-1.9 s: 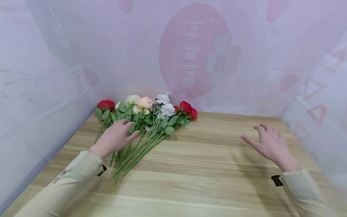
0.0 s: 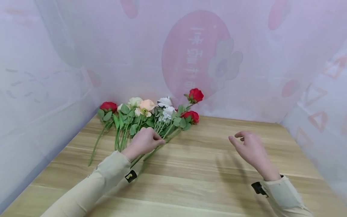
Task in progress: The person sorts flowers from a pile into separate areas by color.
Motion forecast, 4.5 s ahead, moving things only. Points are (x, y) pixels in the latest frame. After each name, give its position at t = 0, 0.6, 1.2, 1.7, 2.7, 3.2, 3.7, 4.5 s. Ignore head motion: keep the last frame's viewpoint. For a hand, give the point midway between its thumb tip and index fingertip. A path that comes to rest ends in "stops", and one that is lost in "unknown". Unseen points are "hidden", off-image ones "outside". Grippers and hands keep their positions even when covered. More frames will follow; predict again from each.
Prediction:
red rose with long stem: (176, 121) (184, 111) (197, 128) (203, 130) (203, 133) (211, 129) (240, 131) (285, 146)
left hand: (160, 144) (180, 137) (195, 153) (199, 161) (200, 165) (192, 154) (157, 150) (153, 150)
right hand: (227, 136) (206, 134) (191, 139) (194, 139) (195, 141) (205, 137) (238, 142) (285, 149)

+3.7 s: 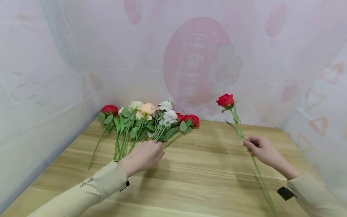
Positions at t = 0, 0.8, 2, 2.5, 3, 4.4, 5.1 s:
red rose with long stem: (241, 134) (287, 151) (288, 154) stops
red rose with short stem: (180, 134) (180, 134) (180, 134) (180, 134) (181, 135) (197, 126) (214, 125)
left hand: (158, 153) (153, 153) (162, 144) (161, 146) (158, 150) (180, 150) (200, 157)
right hand: (239, 145) (287, 154) (220, 145) (214, 147) (213, 149) (210, 143) (204, 136)

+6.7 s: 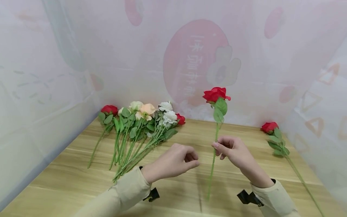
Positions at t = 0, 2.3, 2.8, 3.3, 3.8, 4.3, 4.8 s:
red rose with short stem: (217, 133) (270, 143) (266, 142) stops
left hand: (193, 162) (160, 151) (153, 139) (149, 145) (143, 152) (143, 152) (145, 157)
right hand: (208, 147) (272, 150) (255, 145) (228, 147) (214, 149) (212, 151) (211, 152)

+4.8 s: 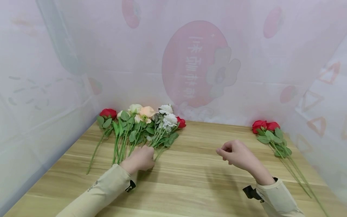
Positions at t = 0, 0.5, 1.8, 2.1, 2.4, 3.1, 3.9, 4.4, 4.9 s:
red rose with large leaves: (165, 145) (172, 149) (201, 140) (203, 141) (202, 143) (210, 147) (267, 144) (283, 143) (280, 146)
left hand: (145, 161) (156, 165) (185, 172) (186, 176) (187, 177) (171, 174) (160, 167) stops
right hand: (213, 154) (211, 156) (190, 154) (189, 158) (189, 159) (207, 166) (262, 155) (281, 150) (277, 153)

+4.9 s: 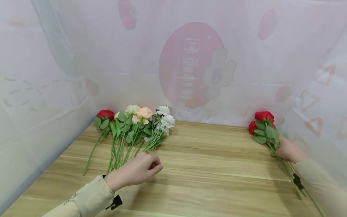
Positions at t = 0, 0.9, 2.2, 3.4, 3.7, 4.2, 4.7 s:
white flower sprig: (156, 136) (156, 136) (156, 136) (155, 136) (155, 136) (170, 130) (179, 119)
left hand: (158, 168) (155, 163) (133, 150) (131, 152) (131, 150) (150, 153) (167, 149)

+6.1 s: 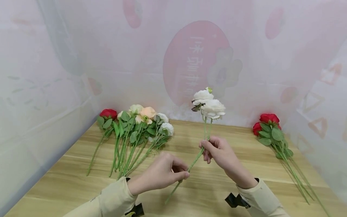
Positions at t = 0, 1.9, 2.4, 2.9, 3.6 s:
white flower sprig: (207, 136) (247, 144) (248, 138) stops
left hand: (185, 175) (157, 161) (147, 144) (138, 152) (138, 155)
right hand: (196, 144) (246, 146) (224, 146) (212, 152) (209, 152)

